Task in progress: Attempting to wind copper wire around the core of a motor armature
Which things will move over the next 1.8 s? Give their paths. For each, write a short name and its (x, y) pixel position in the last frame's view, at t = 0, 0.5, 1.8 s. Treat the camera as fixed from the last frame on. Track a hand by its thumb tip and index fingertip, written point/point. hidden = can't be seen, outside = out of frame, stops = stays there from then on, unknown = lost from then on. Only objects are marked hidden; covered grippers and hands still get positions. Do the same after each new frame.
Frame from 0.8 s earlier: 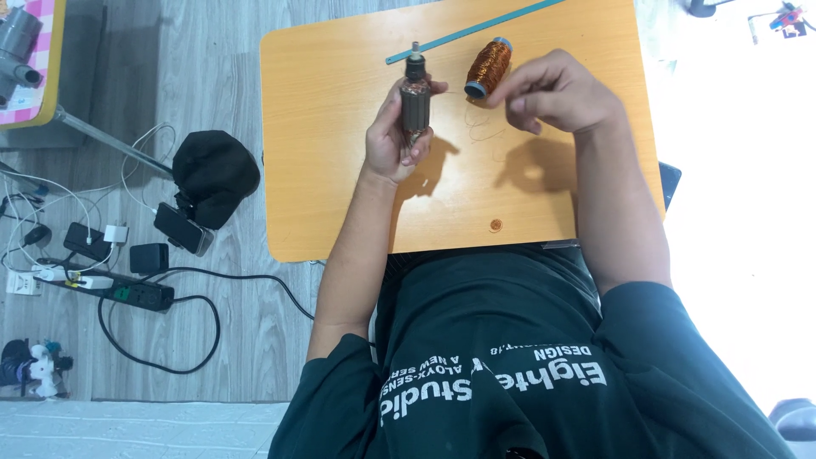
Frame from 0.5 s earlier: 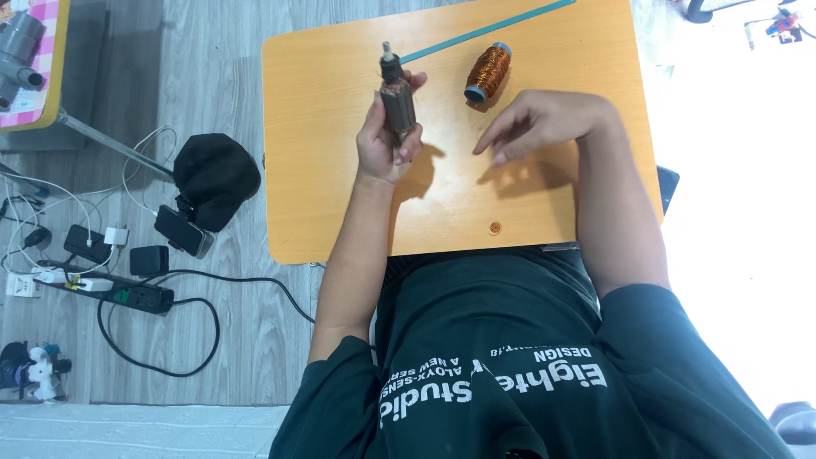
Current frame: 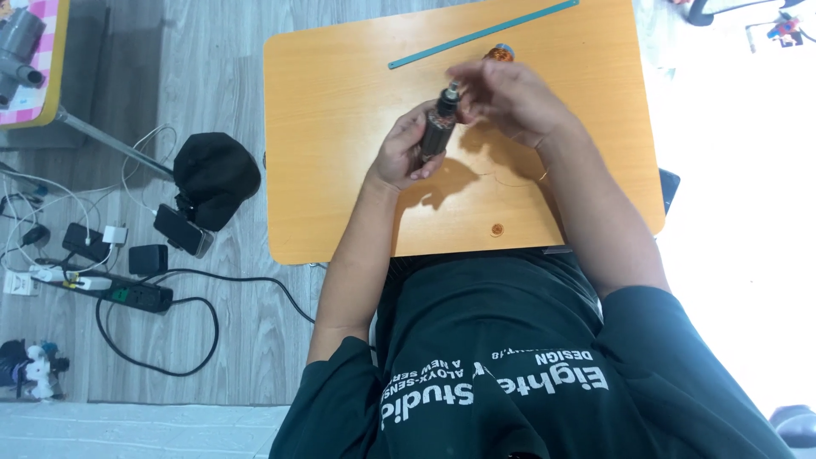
motor armature: (439, 128) (440, 128) (424, 110)
thin copper wire strand: (502, 179) (492, 147) (470, 141)
left hand: (423, 119)/(449, 103) (425, 118)/(457, 103) (405, 94)/(444, 91)
right hand: (482, 66)/(451, 79) (520, 42)/(505, 48) (578, 8)/(530, 23)

